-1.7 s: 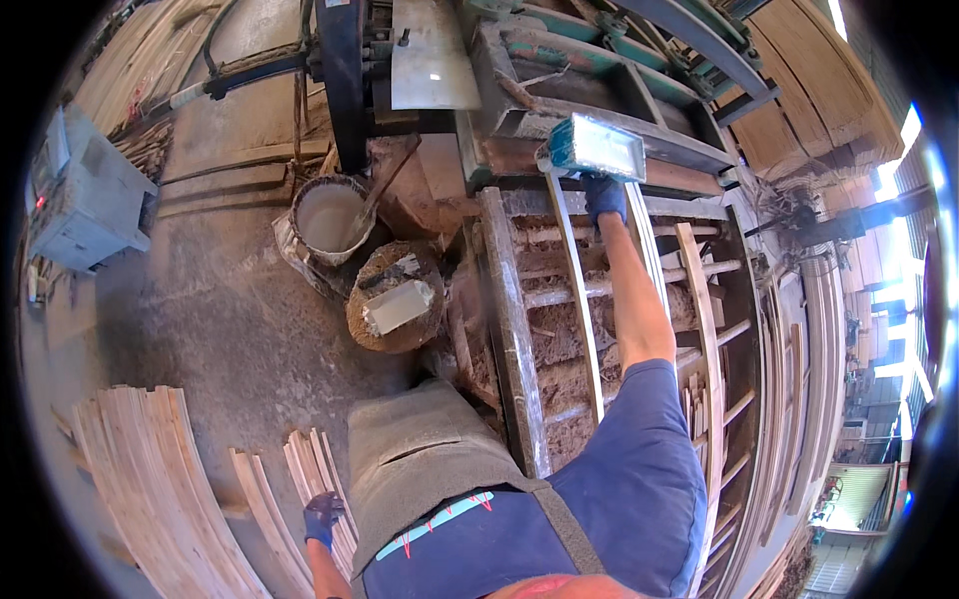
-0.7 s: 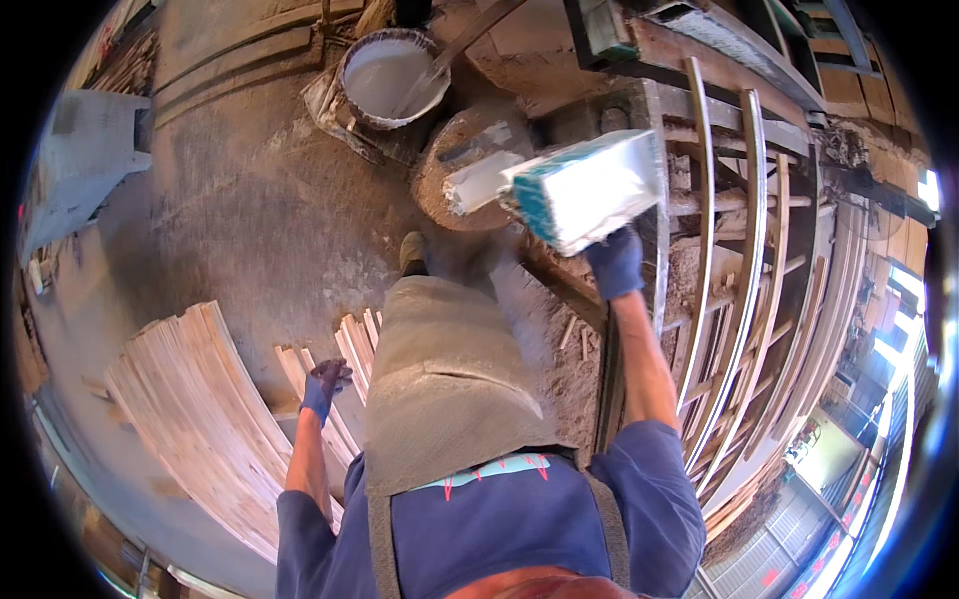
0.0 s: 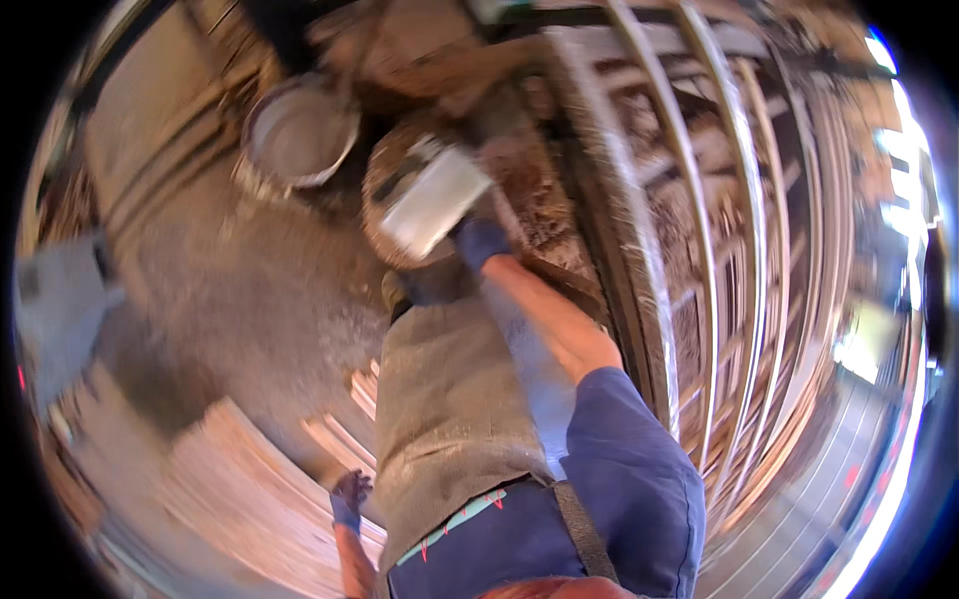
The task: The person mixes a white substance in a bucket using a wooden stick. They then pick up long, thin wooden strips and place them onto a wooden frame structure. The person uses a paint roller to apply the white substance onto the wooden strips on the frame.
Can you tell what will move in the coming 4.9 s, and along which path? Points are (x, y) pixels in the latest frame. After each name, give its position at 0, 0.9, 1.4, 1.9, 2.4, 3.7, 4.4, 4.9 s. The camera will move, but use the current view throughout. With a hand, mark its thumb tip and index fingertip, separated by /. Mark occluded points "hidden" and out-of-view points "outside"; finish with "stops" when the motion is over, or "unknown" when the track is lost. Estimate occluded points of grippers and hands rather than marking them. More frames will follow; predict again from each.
teal and white glue applicator box: (436, 202) (503, 274) stops
long wooden slat with white edge: (748, 225) (748, 225) (748, 225) (748, 225) (748, 225) (716, 460) (719, 455) (721, 432)
long wooden slat with white edge: (754, 225) (754, 225) (754, 225) (754, 225) (754, 225) (696, 431) (696, 426) (694, 398)
long wooden slat with white edge: (760, 225) (760, 225) (760, 225) (760, 225) (760, 225) (717, 450) (717, 442) (715, 411)
left hand: (351, 473)/(359, 471) (455, 334)/(456, 327) (753, 427)/(745, 413) (738, 418)/(733, 413) (717, 352)/(702, 352) (735, 327)/(732, 321) (734, 332)/(731, 329) (744, 348)/(737, 337)
right hand: (453, 230)/(461, 233) (581, 450)/(579, 438) (753, 504)/(753, 499) (719, 497)/(717, 493) (704, 482)/(701, 479) (718, 473)/(716, 467) stops

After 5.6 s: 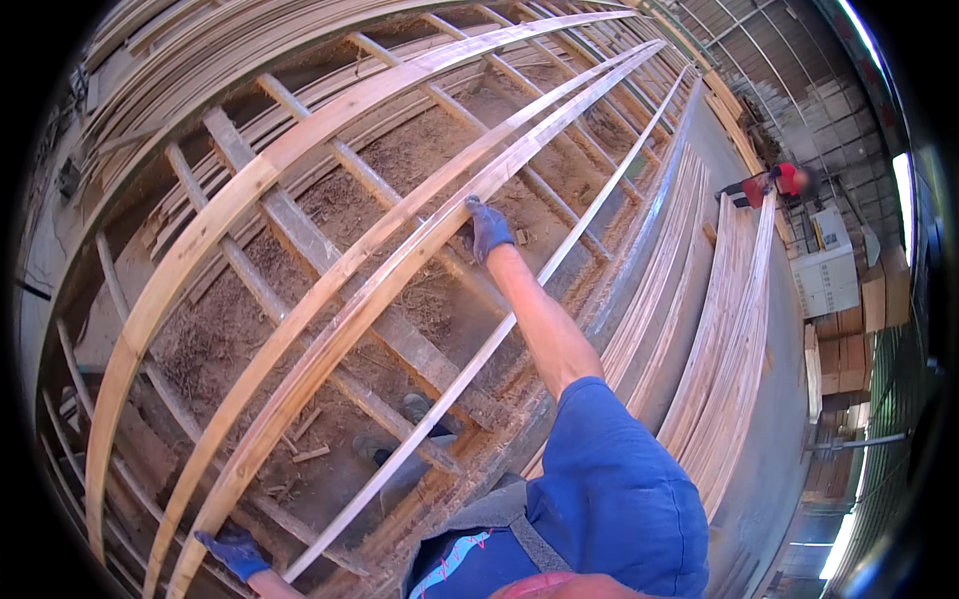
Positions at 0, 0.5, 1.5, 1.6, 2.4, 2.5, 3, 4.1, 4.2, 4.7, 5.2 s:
long wooden slat with white edge: (393, 280) (399, 255) (341, 225) (341, 222) (310, 400) (283, 424) (269, 432) (380, 305) (406, 301) (487, 308) (512, 390)
long wooden slat with white edge: (384, 273) (396, 244) (331, 198) (330, 193) (164, 424) hidden hidden hidden hidden hidden hidden
long wooden slat with white edge: (360, 252) (385, 235) (328, 201) (328, 198) (200, 359) (177, 390) (153, 435) hidden hidden hidden hidden
left hand: (195, 535)/(204, 515) (198, 527)/(191, 516) (163, 438)/(182, 420) (161, 431)/(180, 410) (228, 479)/(250, 467) (226, 477)/(251, 464) (223, 473)/(246, 459) (220, 543)/(226, 523) (226, 563)/(222, 540) (267, 593)/(273, 564) outside/(292, 578)
right hand: (469, 196)/(461, 209) (462, 196)/(457, 206) (429, 132)/(428, 142) (430, 129)/(428, 140) (329, 224)/(322, 214) (221, 302)/(212, 285) (231, 281)/(232, 275) (514, 233)/(503, 238) (524, 208)/(511, 214) (593, 222)/(583, 233) (560, 325)/(550, 324)

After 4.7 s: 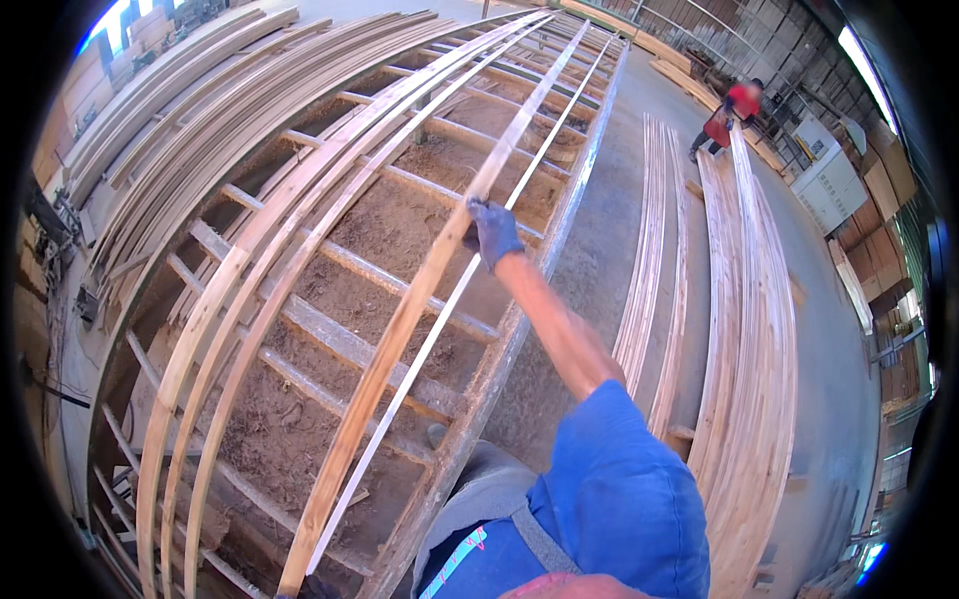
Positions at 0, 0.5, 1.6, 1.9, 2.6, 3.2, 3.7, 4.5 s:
thin wooden strip with white edge: (442, 322) (442, 322) (363, 477) (375, 471) (443, 453) outside outside hidden
long wooden slat with white edge: (417, 299) (468, 373) (409, 506) (409, 506) (409, 506) (409, 506) (409, 506) hidden
long wooden slat with white edge: (300, 264) (300, 264) (300, 264) (300, 264) (300, 264) (300, 264) (155, 503) hidden
long wooden slat with white edge: (276, 249) (276, 249) (276, 249) (276, 249) (276, 249) (276, 249) (146, 504) hidden
left hand: (277, 580)/(290, 560) outside/(308, 575) (334, 535)/(319, 532) (336, 532)/(333, 528) (435, 527)/(401, 524) outside outside unknown
right hand: (470, 199)/(469, 211) (496, 299)/(489, 302) (463, 353)/(436, 334) (464, 325)/(460, 317) (514, 295)/(508, 294) (241, 487)/(234, 481) (198, 507)/(193, 502) outside

